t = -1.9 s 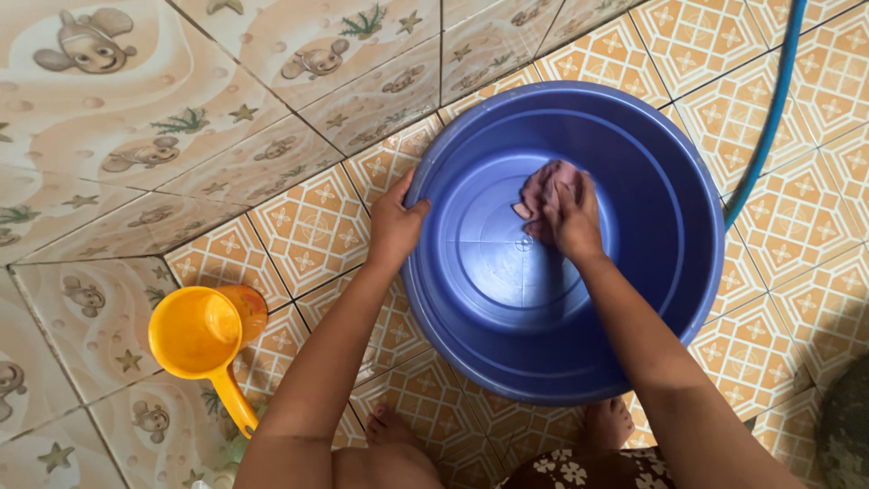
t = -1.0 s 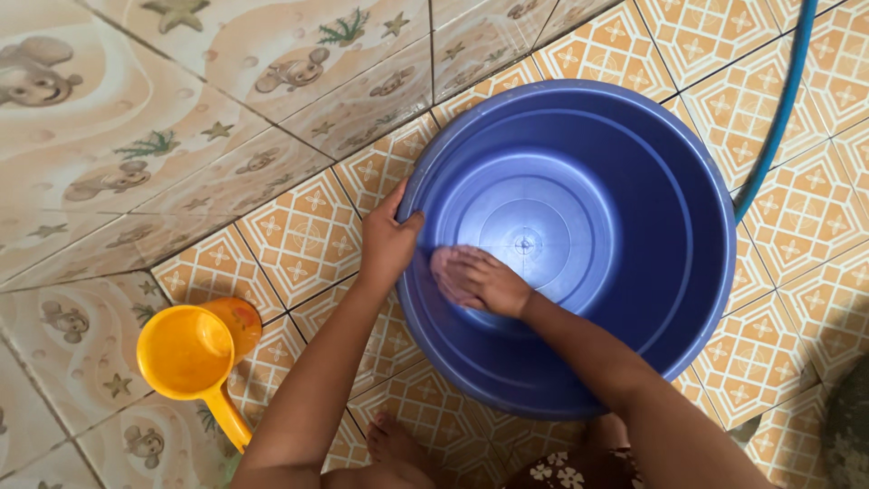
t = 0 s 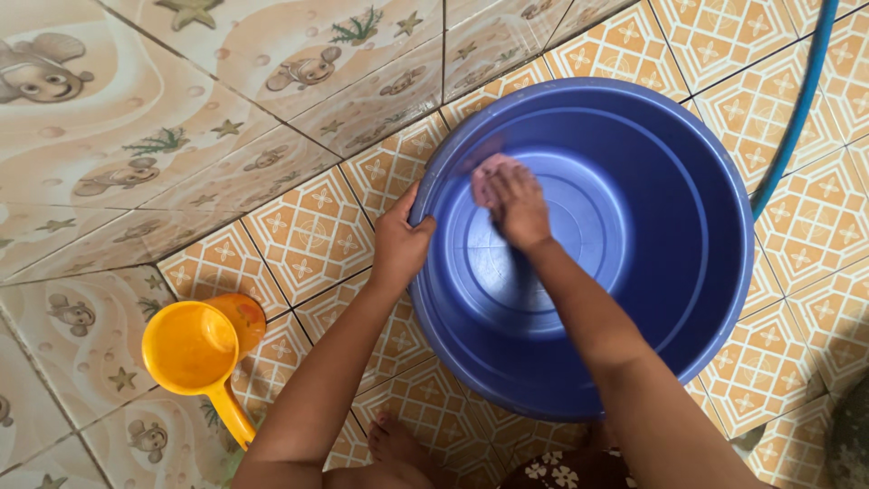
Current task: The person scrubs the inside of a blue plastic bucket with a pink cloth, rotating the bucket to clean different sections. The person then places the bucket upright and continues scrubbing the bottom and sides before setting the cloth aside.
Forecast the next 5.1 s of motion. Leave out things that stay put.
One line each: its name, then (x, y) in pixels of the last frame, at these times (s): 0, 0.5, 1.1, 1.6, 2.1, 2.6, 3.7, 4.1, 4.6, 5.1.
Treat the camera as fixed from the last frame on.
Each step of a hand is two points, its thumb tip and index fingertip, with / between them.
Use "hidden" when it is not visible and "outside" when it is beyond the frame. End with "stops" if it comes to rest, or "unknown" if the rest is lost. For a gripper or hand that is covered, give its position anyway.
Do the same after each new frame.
blue plastic bucket: (580, 249) (578, 264) (575, 262) (576, 255) (575, 255) (575, 257) (573, 258) (573, 258) (573, 260) (575, 266)
pink cloth: (492, 181) (482, 310) (463, 251) (488, 213) (496, 250) (491, 259) (497, 285) (510, 193) (494, 269) (599, 205)
right hand: (493, 205)/(492, 175) (499, 328)/(476, 325) (472, 285)/(454, 267) (479, 231)/(469, 220) (519, 270)/(496, 267) (494, 278)/(468, 268) (493, 305)/(463, 312) (536, 224)/(506, 199) (496, 285)/(468, 264) (581, 219)/(590, 198)

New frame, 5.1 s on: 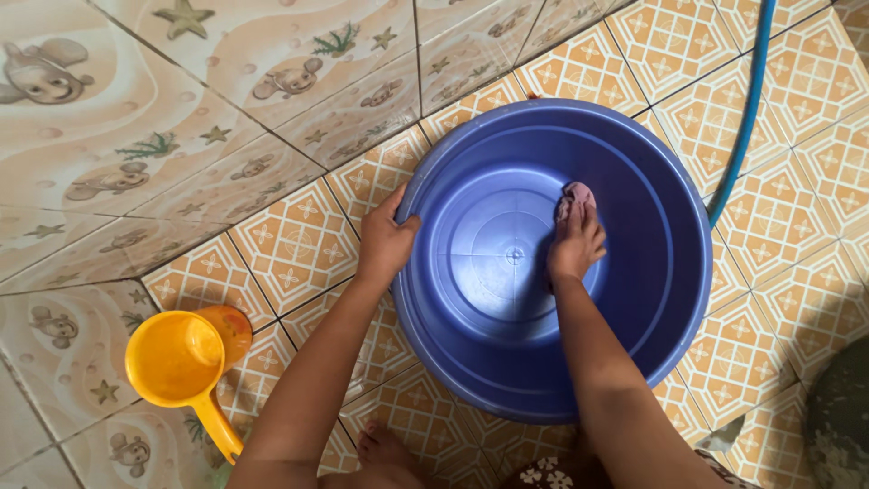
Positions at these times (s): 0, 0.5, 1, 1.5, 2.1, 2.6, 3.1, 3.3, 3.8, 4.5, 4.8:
pink cloth: (574, 206) (476, 194) (586, 228) (465, 229) (606, 236) (521, 310) (463, 228) (452, 252) (496, 352) (437, 222) (438, 294)
left hand: (414, 215)/(412, 175) (418, 216)/(414, 178) (421, 219)/(416, 180) (419, 216)/(413, 176) (423, 216)/(419, 174) (424, 213)/(417, 174) (420, 213)/(416, 173) (422, 211)/(415, 173) (432, 205)/(420, 176) (432, 198)/(418, 175) (437, 207)/(421, 173)
right hand: (559, 220)/(566, 200) (474, 220)/(473, 194) (573, 226)/(588, 214) (469, 249)/(444, 243) (595, 270)/(592, 269) (517, 327)/(505, 327) (455, 225)/(446, 216) (451, 258)/(437, 251) (491, 360)/(465, 342) (428, 217)/(444, 179) (434, 319)/(432, 267)

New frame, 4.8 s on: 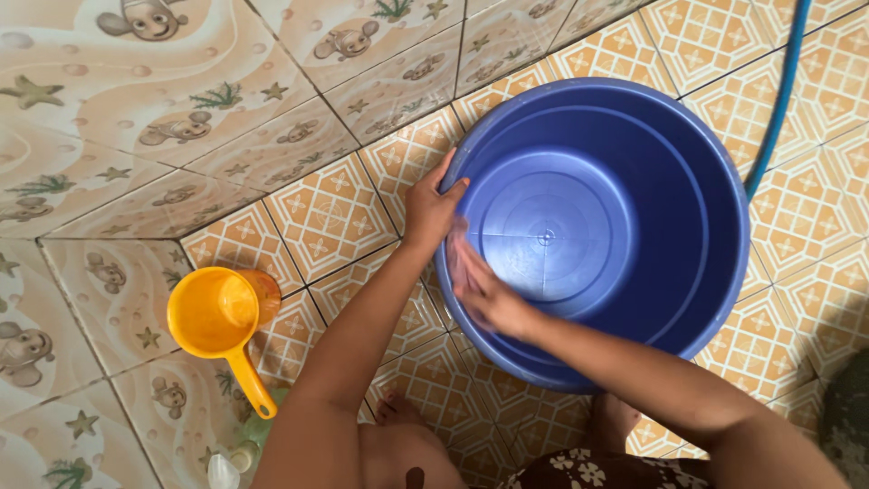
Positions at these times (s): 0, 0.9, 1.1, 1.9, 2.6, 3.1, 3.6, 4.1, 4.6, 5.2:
pink cloth: (463, 269) (701, 127) (696, 160) (470, 286) (573, 134) (532, 148) (525, 335) (676, 179) (633, 177) (534, 323)
right hand: (458, 292)/(459, 243) (667, 185)/(648, 161) (662, 213)/(656, 197) (464, 272)/(450, 268) (630, 132)/(608, 123) (560, 137)/(537, 145) (508, 319)/(506, 331) (637, 218)/(627, 203) (618, 212)/(608, 196) (526, 331)/(502, 325)

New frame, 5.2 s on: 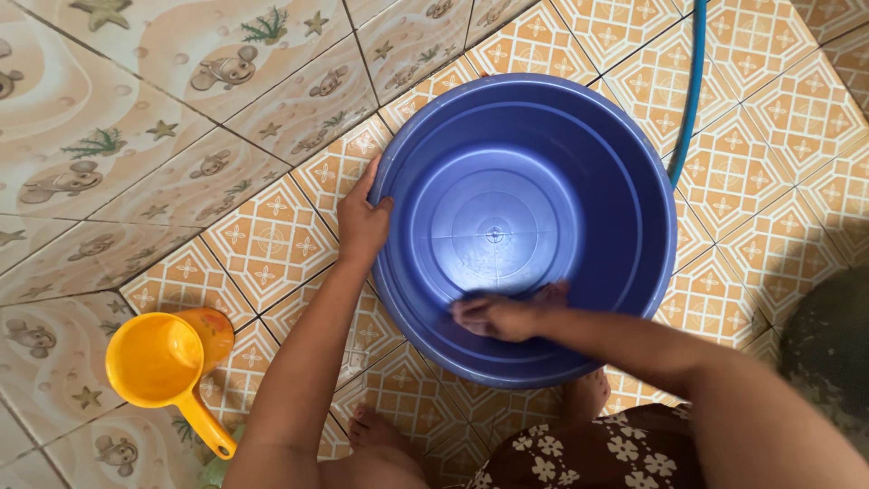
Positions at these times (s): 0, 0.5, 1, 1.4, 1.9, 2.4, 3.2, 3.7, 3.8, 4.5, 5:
blue plastic bucket: (523, 231) (524, 232) (526, 236) (526, 242) (519, 240) (526, 239) (518, 239) (518, 249) (519, 247) (529, 237) (528, 219)
pink cloth: (492, 315) (440, 193) (574, 232) (502, 332) (424, 174) (397, 156) (604, 176) (628, 254) (637, 266) (392, 180) (392, 255)
left hand: (390, 201)/(376, 151) (390, 204)/(377, 154) (392, 205)/(379, 156) (393, 204)/(379, 158) (391, 202)/(378, 159) (389, 201)/(381, 167) (389, 201)/(384, 168) (393, 200)/(390, 165) (395, 198)/(393, 163) (342, 174)/(393, 174) (366, 180)/(392, 164)
right hand: (484, 325)/(460, 322) (445, 214)/(431, 185) (546, 278)/(564, 233) (493, 351)/(483, 336) (429, 180)/(428, 141) (395, 171)/(386, 140) (602, 149)/(640, 128) (638, 220)/(678, 211) (648, 231)/(676, 221) (389, 181)/(396, 130) (398, 306)/(380, 253)

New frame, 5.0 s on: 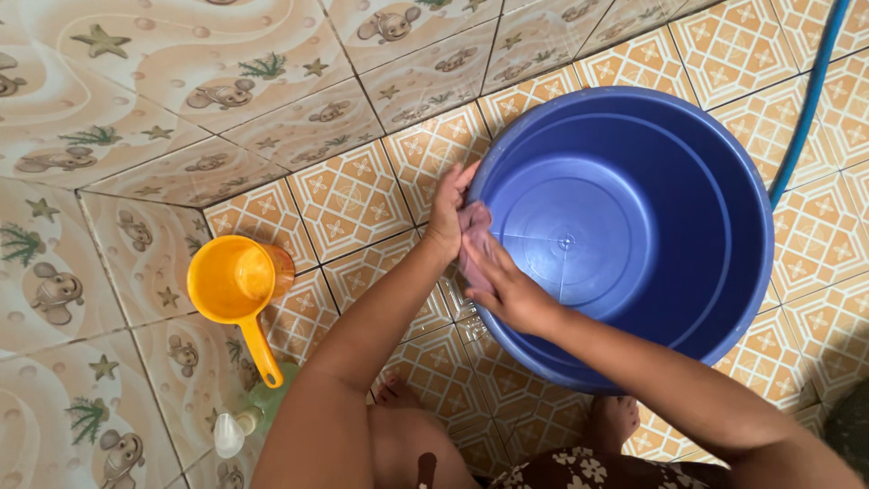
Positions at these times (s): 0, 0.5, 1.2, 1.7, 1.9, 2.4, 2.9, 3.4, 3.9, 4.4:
pink cloth: (477, 246) (551, 359) (527, 343) (702, 346) (766, 240) (730, 269) (566, 339) (612, 210) (544, 184) (514, 295)
left hand: (464, 169)/(489, 159) (492, 194)/(487, 154) (488, 193)/(490, 152) stops
right hand: (470, 296)/(467, 241) (574, 396)/(518, 364) (544, 380)/(502, 336) (688, 395)/(664, 368) (736, 303)/(727, 279) (678, 321)/(686, 305) (553, 313)/(541, 321) (601, 218)/(630, 194) (523, 213)/(532, 183) (524, 321)/(504, 315)

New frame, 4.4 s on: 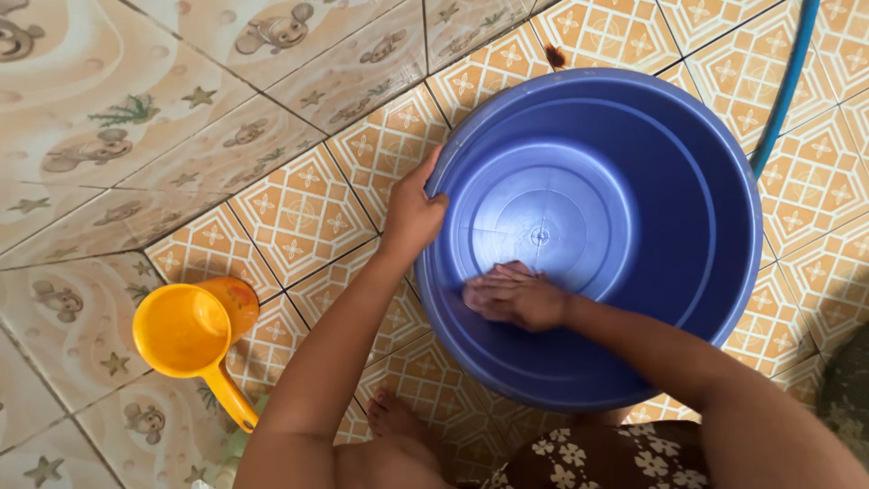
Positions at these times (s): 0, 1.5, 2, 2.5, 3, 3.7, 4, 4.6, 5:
pink cloth: (492, 289) (603, 214) (505, 170) (499, 294) (488, 257) (598, 183) (627, 256) (490, 313) (445, 284)
left hand: (441, 196)/(440, 143) (449, 195)/(451, 140) (447, 197)/(449, 144) (448, 198)/(448, 146) (445, 203)/(444, 152) (450, 202)/(449, 151) (450, 202)/(448, 149) (448, 195)/(450, 141) (460, 174)/(449, 144)
right hand: (504, 316)/(483, 312) (607, 203)/(620, 194) (500, 187)/(499, 171) (503, 306)/(492, 310) (480, 279)/(462, 263) (582, 197)/(583, 166) (606, 263)/(618, 251) (471, 302)/(472, 295) (449, 277)/(460, 233)

